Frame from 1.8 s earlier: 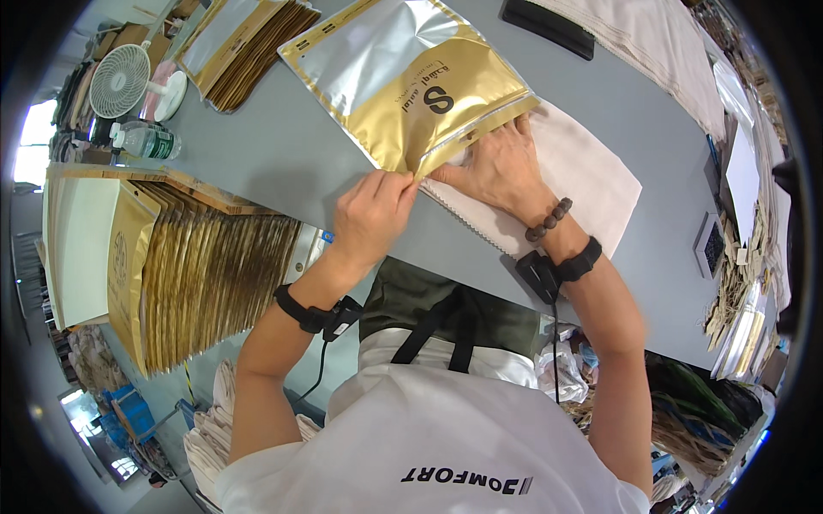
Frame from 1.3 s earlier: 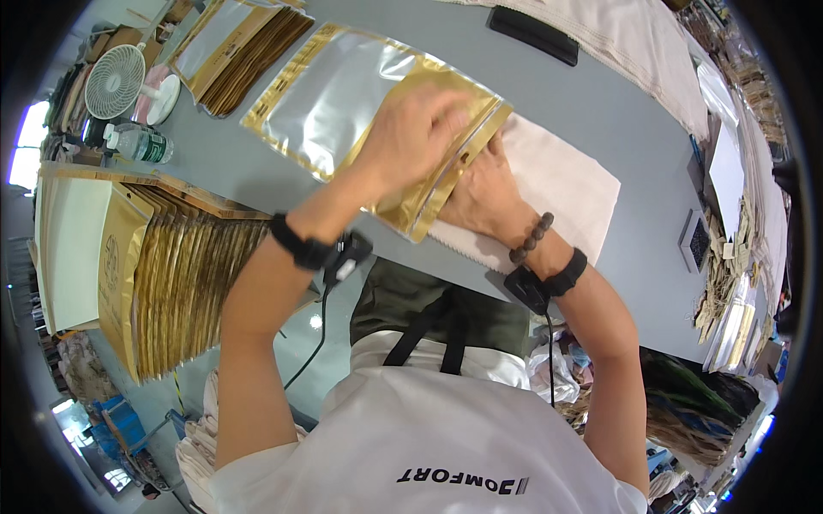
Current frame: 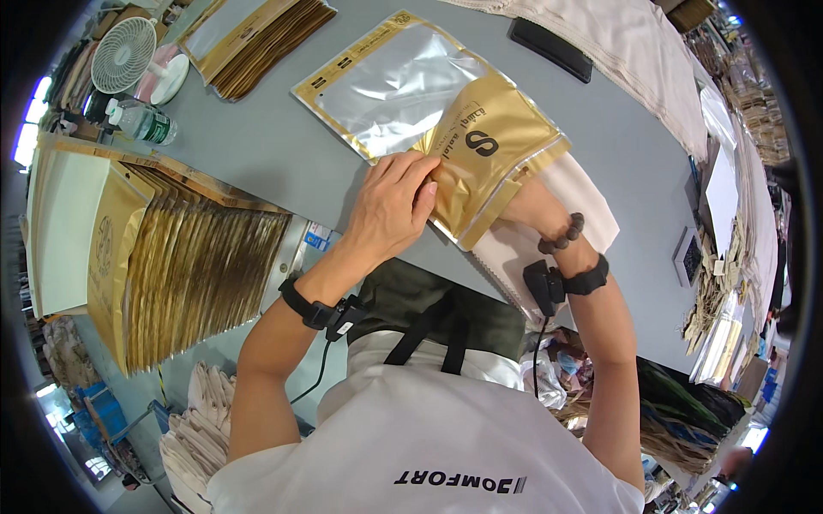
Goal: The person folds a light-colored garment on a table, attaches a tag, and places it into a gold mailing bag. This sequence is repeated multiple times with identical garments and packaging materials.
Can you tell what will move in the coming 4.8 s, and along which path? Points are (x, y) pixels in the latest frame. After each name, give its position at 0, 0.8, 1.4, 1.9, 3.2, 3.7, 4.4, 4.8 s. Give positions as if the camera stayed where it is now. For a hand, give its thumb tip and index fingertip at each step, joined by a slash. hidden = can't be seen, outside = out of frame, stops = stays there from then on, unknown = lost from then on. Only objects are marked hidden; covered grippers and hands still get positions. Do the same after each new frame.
gold bag with clear window: (431, 122) (437, 127) (420, 102) (416, 71) (448, 162) (453, 191) (448, 196) (465, 180)
pale pink scarf: (527, 218) (523, 225) (496, 208) (472, 165) (444, 137) (461, 160) (464, 168) (468, 147)
left hand: (432, 187)/(434, 162) (404, 192)/(416, 177) (463, 257)/(464, 237) (454, 183)/(448, 165) (425, 251)/(437, 174) (440, 317)/(432, 316) (408, 275)/(414, 268) (378, 251)/(386, 248)
right hand: (469, 192)/(462, 165) (538, 317)/(532, 272) (526, 280)/(506, 251) (533, 229)/(508, 187) (533, 239)/(555, 236) (469, 311)/(473, 321) (465, 311)/(476, 332) (531, 280)/(521, 276)

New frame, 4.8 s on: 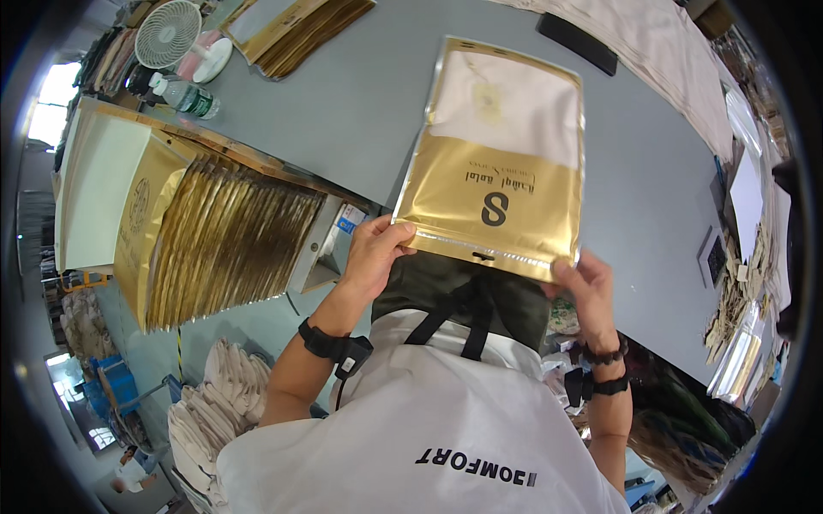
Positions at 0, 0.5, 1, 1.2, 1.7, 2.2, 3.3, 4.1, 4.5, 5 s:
gold bag with clear window: (495, 154) (528, 133) (337, 158) (182, 197) (146, 219) (139, 213) stops
pale pink scarf: (499, 128) (523, 104) hidden hidden hidden hidden hidden hidden hidden hidden
pale pink scarf: (637, 24) (637, 24) (637, 24) (637, 24) (637, 24) (637, 24) outside (671, 4) outside outside
left hand: (409, 224)/(418, 223) (446, 222)/(471, 225) (297, 196)/(313, 209) (169, 245)/(184, 239) (154, 246)/(179, 239) (376, 78)/(389, 85) (598, 24)/(589, 24) outside outside outside
right hand: (557, 261)/(547, 258) (611, 270)/(615, 250) (544, 285)/(539, 268) (546, 281)/(541, 268) (561, 248)/(556, 237) (649, 76)/(649, 76) (654, 44)/(658, 44) (689, 104)/(689, 84) (745, 191)/(747, 178) (764, 289)/(771, 280)

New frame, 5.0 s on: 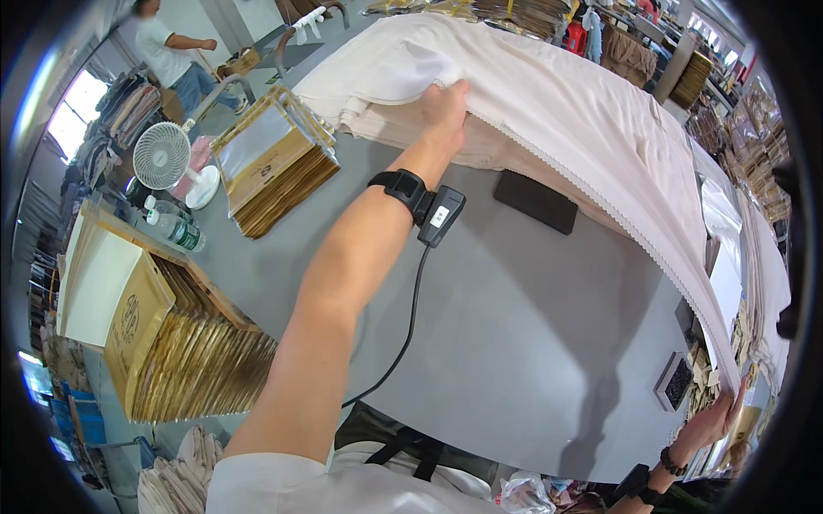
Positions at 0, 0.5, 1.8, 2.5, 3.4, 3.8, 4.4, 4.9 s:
pale pink scarf: (559, 116) (524, 126) (529, 208) (541, 387) (484, 390) (488, 323) (475, 308) (457, 339)
left hand: (466, 84)/(457, 76) (348, 87)/(344, 85) (497, 269)/(506, 248) (190, 165)/(206, 138) (140, 285)/(147, 268) (267, 346)/(275, 324) (379, 153)/(375, 159) (272, 255)/(272, 241)
right hand: (733, 393)/(742, 380) (743, 406)/(745, 397) (520, 267)/(519, 217) unknown

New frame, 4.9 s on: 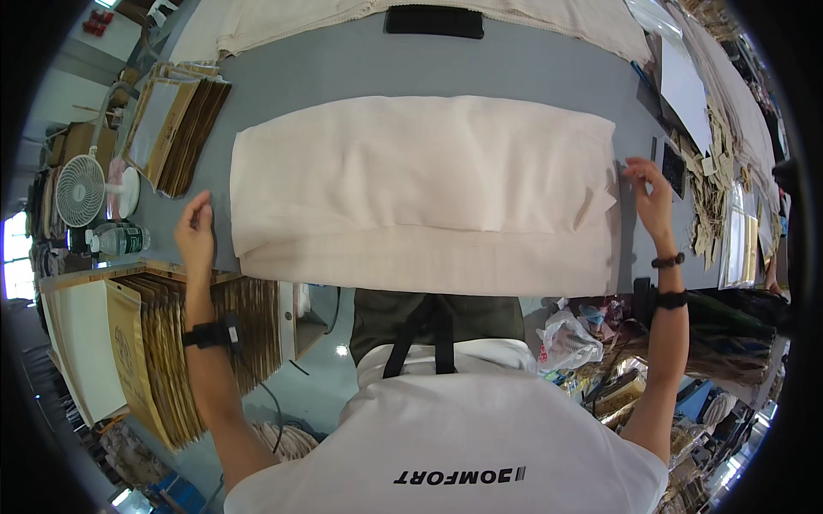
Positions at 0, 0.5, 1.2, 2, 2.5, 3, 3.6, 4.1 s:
pale pink scarf: (422, 193) (429, 177) (432, 214) (457, 204) (445, 208) (436, 196) (431, 185) (444, 194)
white paper sheet: (685, 90) (685, 90) (685, 90) (685, 90) (690, 75) (366, 199) (351, 201) (375, 185)
left hand: (208, 203)/(203, 192) (253, 99)/(240, 95) (229, 249)/(224, 232) (253, 213)/(241, 210) (255, 224)/(252, 224) (260, 211)/(264, 218) (273, 212)/(265, 197) (274, 211)/(275, 196)
right hand: (631, 175)/(628, 164) (591, 77)/(603, 76) (617, 259)/(619, 244) (661, 115)/(666, 106) (688, 97)/(689, 90) (473, 222)/(444, 217) (462, 199)/(417, 202) (326, 207)/(290, 193)

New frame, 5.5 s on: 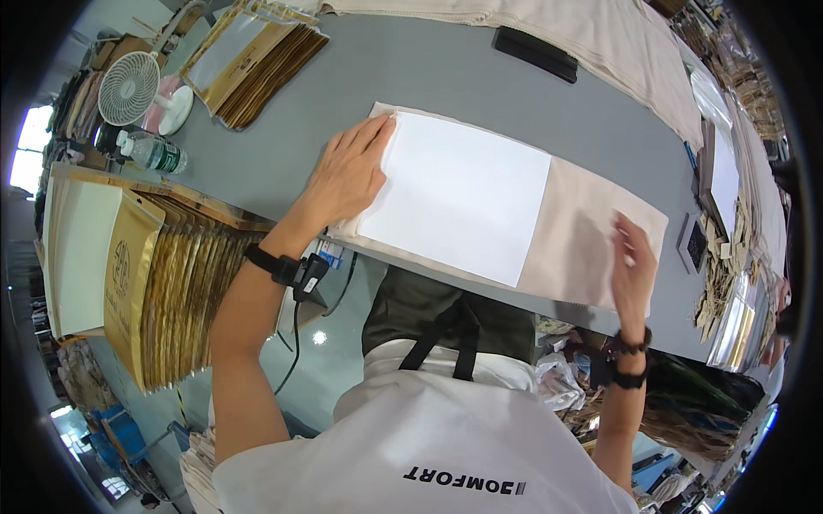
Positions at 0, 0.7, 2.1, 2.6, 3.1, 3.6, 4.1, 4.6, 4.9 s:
pale pink scarf: (508, 212) (497, 206) (443, 188) (486, 207) (508, 202) (508, 202) (508, 202) (514, 202) (523, 200)
yellow hang tag with string: hidden hidden hidden hidden hidden (712, 298) (608, 191) (577, 219) (577, 219)
left hand: (372, 166)/(387, 122) (405, 171)/(394, 121) (370, 176)/(379, 134) (410, 197)/(421, 151) (432, 193)/(446, 147) (434, 193)/(444, 147) (444, 196)/(450, 151) (445, 197)/(452, 155) (437, 191)/(446, 150)
right hand: (619, 236)/(618, 215) (611, 185)/(620, 166) (406, 176)/(411, 135) (549, 205)/(572, 168) (705, 284)/(707, 281) (715, 305)/(714, 306) (614, 185)/(610, 169) (585, 287)/(585, 267) (640, 260)/(639, 249)

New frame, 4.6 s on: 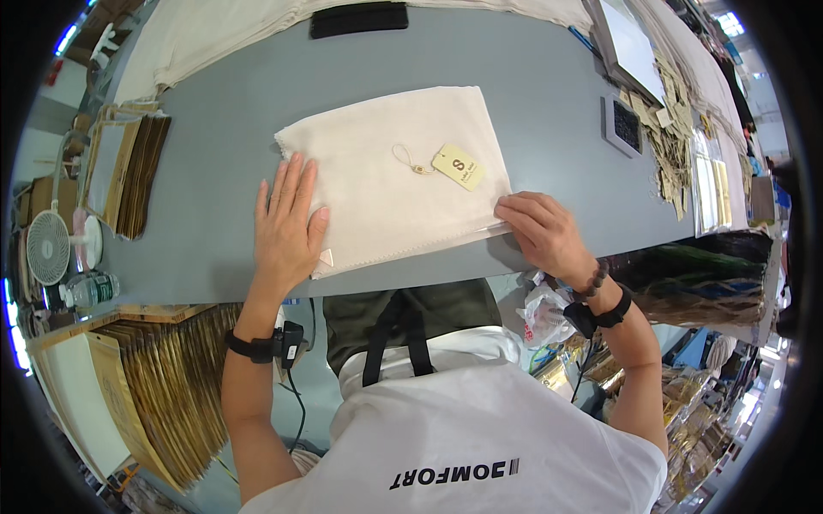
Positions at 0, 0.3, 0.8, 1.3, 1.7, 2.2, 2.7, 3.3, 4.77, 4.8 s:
yellow hang tag with string: (457, 166) (457, 166) (457, 166) (457, 166) (457, 166) (457, 166) (457, 166) (457, 166) (384, 199) (390, 198)
small black safety pin: hidden hidden hidden (614, 120) (590, 115) (390, 230) (388, 247) (382, 226) (355, 199) (354, 199)
left hand: (322, 210)/(311, 166) (310, 208)/(300, 165) (295, 208)/(293, 180) (295, 206)/(294, 182) (298, 215)/(298, 197) (390, 242)/(389, 234) (382, 254)/(384, 252) (377, 230)/(373, 229) (350, 206)/(346, 205) (348, 205)/(345, 205)
right hand: (510, 227)/(497, 209) (564, 171)/(558, 160) (614, 125)/(617, 124) (616, 119)/(619, 120) (591, 112)/(587, 112) (391, 233)/(396, 226) (406, 260)/(405, 249) (395, 233)/(398, 227) (386, 200)/(387, 192) (383, 201)/(384, 191)

